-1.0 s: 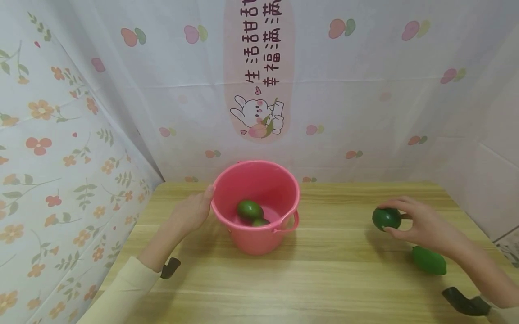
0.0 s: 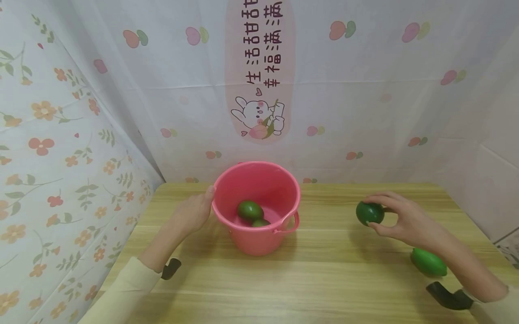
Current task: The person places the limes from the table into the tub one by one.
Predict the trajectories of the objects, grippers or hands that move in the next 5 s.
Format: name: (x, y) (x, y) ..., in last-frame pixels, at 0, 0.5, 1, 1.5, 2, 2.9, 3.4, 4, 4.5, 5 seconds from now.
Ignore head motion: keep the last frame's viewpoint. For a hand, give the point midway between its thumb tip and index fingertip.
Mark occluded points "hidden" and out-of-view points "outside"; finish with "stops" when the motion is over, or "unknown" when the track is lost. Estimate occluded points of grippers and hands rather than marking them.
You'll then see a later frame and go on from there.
dark green lime: (370, 212) (364, 207) (358, 200) (351, 193) (346, 190) (335, 183) (329, 178) (318, 174) (308, 173) (297, 173)
right hand: (371, 216) (365, 210) (359, 204) (354, 198) (350, 194) (337, 187) (332, 183) (322, 180) (311, 180) (300, 180)

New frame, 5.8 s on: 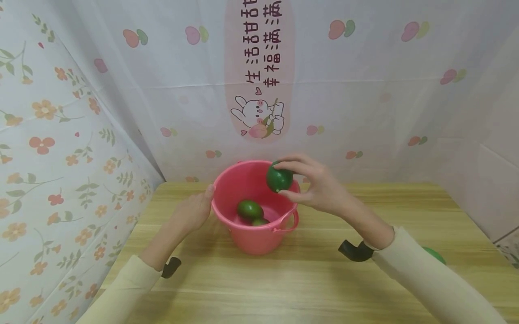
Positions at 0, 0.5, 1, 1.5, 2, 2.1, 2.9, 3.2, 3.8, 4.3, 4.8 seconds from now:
dark green lime: (280, 177) (270, 211) stops
right hand: (280, 183) (281, 184) (292, 186) (306, 187) (313, 188) (315, 189) (329, 192) (337, 193) (352, 198) (369, 204) (382, 208)

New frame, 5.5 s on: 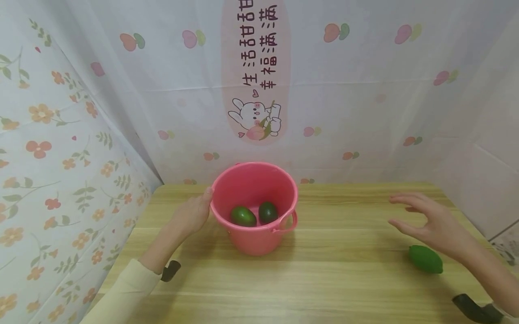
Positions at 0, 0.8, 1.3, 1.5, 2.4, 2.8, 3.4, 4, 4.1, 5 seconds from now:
bright green lime: (426, 259) (426, 259) (426, 259) (426, 259) (415, 250) (412, 245) (402, 237) (398, 233) (397, 232) (383, 225)
right hand: (395, 214) (407, 236) (406, 249) (406, 253) (408, 256) (404, 249) (394, 243) (388, 235) (387, 234) (374, 228)

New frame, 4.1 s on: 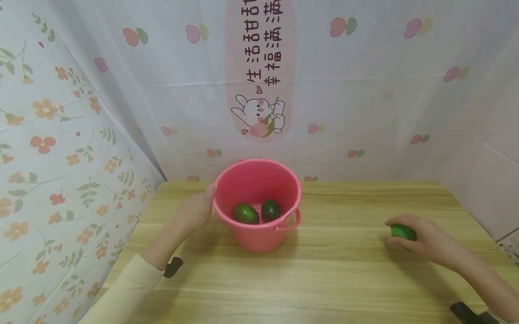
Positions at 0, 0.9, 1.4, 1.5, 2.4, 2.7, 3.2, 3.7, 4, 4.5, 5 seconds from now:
bright green lime: (404, 233) (390, 226) (380, 223) (378, 221) (365, 208) (362, 206) (353, 201) (344, 195) (339, 190) (331, 184) (322, 181)
right hand: (391, 234) (378, 228) (368, 223) (366, 221) (353, 209) (350, 207) (342, 203) (333, 197) (327, 193) (319, 187) (308, 185)

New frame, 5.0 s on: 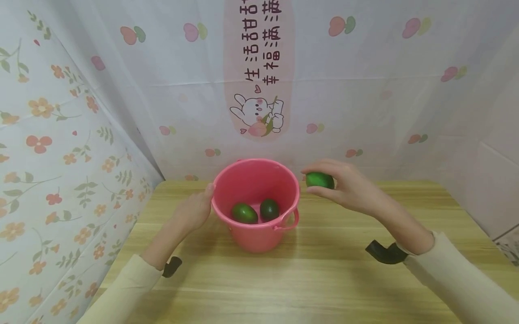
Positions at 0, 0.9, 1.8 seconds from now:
bright green lime: (320, 181) (293, 180) (272, 219)
right hand: (306, 185) (279, 186) (271, 188)

